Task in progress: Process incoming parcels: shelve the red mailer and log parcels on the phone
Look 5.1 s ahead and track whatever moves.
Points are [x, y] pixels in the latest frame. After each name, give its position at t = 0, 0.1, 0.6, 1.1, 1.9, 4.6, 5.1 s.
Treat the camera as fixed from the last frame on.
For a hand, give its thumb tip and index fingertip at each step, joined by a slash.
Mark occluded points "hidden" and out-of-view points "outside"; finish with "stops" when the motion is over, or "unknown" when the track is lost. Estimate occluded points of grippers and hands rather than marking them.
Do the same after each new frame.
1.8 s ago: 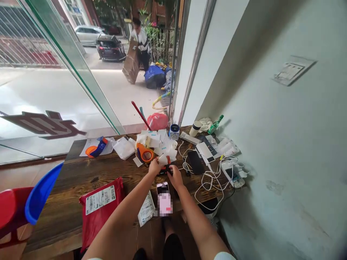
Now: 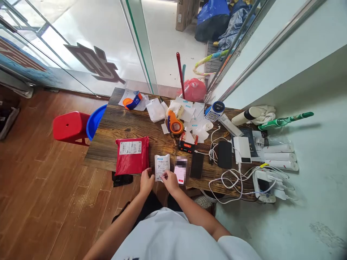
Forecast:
red plastic mailer: [132, 155] [132, 155] [132, 156] [129, 164] outside hidden hidden
small white mailer: [162, 167] [162, 167] [145, 179] [79, 207] outside hidden hidden
left hand: [154, 171]/[152, 168] [158, 176]/[155, 171] [135, 191]/[138, 186] [59, 225]/[66, 213] outside unknown
right hand: [162, 177]/[162, 177] [161, 176]/[162, 175] [142, 151]/[148, 144] [124, 157]/[129, 152] outside unknown

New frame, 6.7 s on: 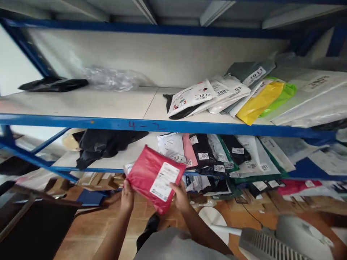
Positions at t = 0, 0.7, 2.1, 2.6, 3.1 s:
red plastic mailer: [156, 177] [231, 203] hidden hidden hidden
right hand: [170, 184]/[173, 175] [234, 219]/[246, 221] unknown

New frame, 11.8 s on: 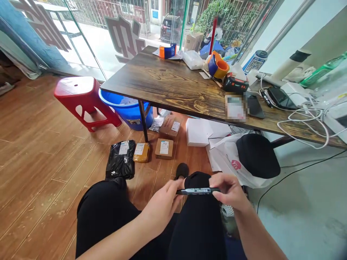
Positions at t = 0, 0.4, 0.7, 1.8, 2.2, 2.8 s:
black marker pen: [198, 191] [169, 174] [163, 159] [165, 147] [166, 147] hidden
left hand: [180, 198]/[185, 183] [161, 183]/[165, 191] [158, 165]/[161, 172] [146, 170]/[152, 165] [149, 161]/[150, 163] [148, 149]/[143, 148]
right hand: [211, 193]/[214, 189] [161, 176]/[154, 180] [160, 156]/[156, 162] [155, 148]/[169, 143] [155, 151]/[168, 144] [170, 154]/[178, 152]

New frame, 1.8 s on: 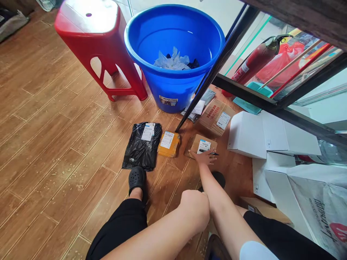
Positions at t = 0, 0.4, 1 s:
brown cardboard box with white label: [203, 148] [203, 149] [223, 183]
left hand: [198, 221]/[204, 203] [206, 203]/[202, 199] [213, 184]/[191, 166]
right hand: [192, 150]/[215, 149] [192, 155]/[215, 149] [252, 203]/[256, 191]

